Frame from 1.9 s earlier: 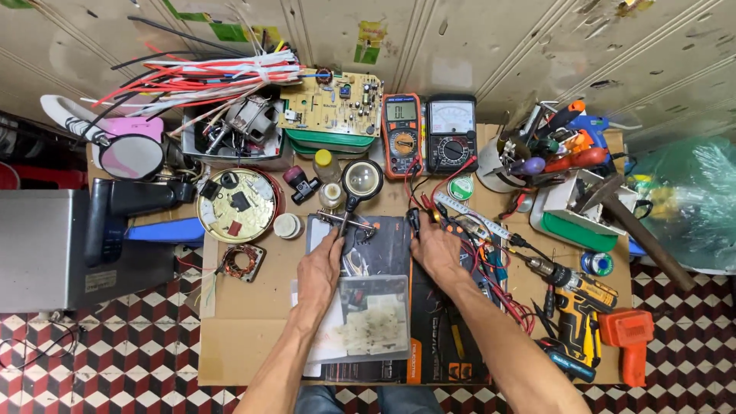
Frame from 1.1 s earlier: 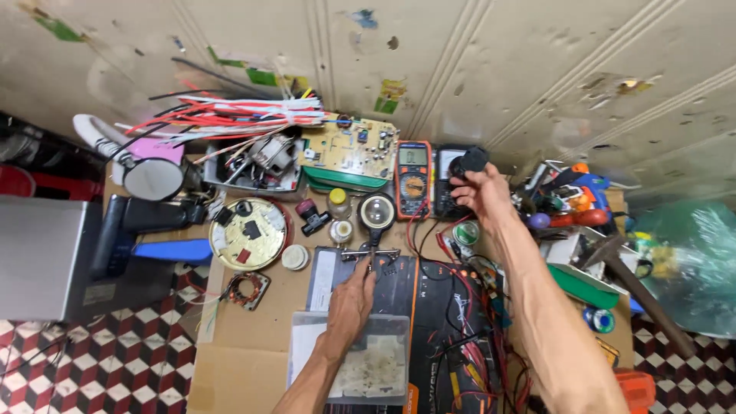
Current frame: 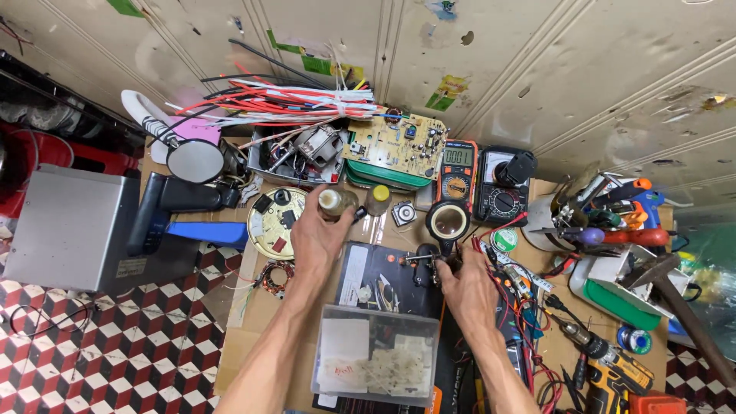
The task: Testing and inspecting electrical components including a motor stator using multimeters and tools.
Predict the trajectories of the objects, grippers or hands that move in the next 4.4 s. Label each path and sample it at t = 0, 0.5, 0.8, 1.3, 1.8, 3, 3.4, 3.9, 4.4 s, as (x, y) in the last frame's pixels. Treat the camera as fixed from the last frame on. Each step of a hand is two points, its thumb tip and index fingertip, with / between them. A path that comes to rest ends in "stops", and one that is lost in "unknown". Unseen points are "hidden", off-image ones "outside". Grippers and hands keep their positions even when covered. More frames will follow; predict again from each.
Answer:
small bottle with white cap: (332, 204) (359, 190) stops
small bottle with yellow cap: (377, 200) (392, 197) (394, 204) (390, 199) stops
square metal component with round black knob: (404, 214) (404, 214) (404, 214) (404, 214) (404, 208) (374, 394) outside outside (387, 400)
left hand: (353, 213)/(328, 188) (367, 206)/(359, 174) (373, 209)/(367, 180) (309, 290)/(305, 268) (315, 298)/(310, 278) (387, 385)/(363, 337) outside/(410, 365) outside/(421, 383) (418, 387)/(377, 336)
right hand: (442, 261)/(456, 251) (381, 201)/(409, 176) (386, 209)/(405, 187) (335, 266)/(353, 237) (384, 238)/(401, 221) (416, 351)/(392, 306) (431, 353)/(402, 332) (419, 333)/(392, 344) (425, 328)/(391, 315)

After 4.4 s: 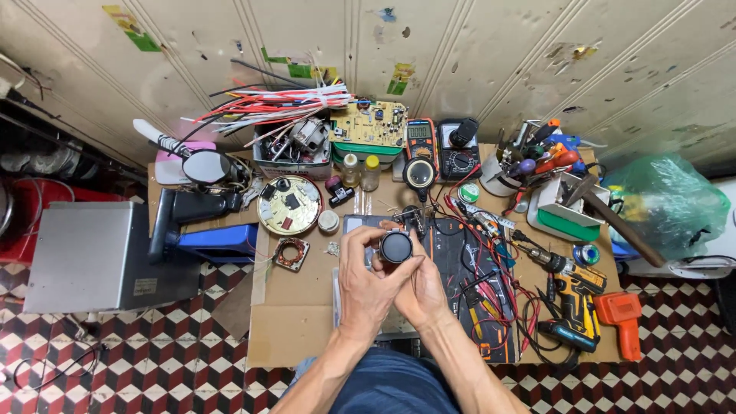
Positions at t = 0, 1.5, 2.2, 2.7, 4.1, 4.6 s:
square metal component with round black knob: (396, 247) (395, 242) (388, 219) (390, 183) (359, 110) (359, 110)
left hand: (417, 261)/(381, 230) (405, 256)/(390, 218) (363, 278)/(347, 246) (344, 329)/(331, 306) (352, 321)/(338, 309) (359, 322)/(339, 307)
right hand: (416, 233)/(388, 231) (405, 222)/(390, 223) (384, 213)/(398, 205) (380, 176)/(402, 163) (429, 326)/(436, 307) (436, 329)/(437, 312)

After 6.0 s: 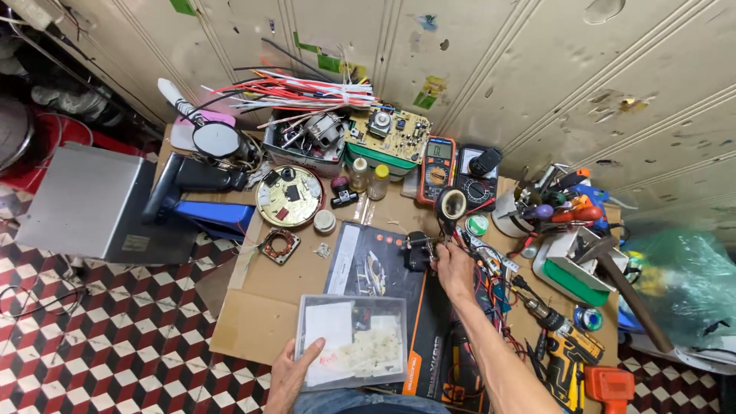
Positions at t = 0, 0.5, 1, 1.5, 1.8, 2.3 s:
helping-hands magnifier stand: (437, 231) (444, 230) (376, 246) (386, 249) stops
clear plastic parts box: (352, 340) (362, 336) (369, 348) (394, 348) (393, 344) (388, 358)
left hand: (320, 342)/(316, 340) (330, 337)/(325, 334) (338, 345)/(333, 341) (362, 341)/(356, 336) (364, 335)/(356, 331) (357, 337)/(354, 331)
right hand: (439, 244)/(437, 253) (447, 247)/(444, 256) (385, 261)/(385, 266) (474, 302)/(468, 300) (467, 352)/(457, 354) (486, 379)/(468, 374)

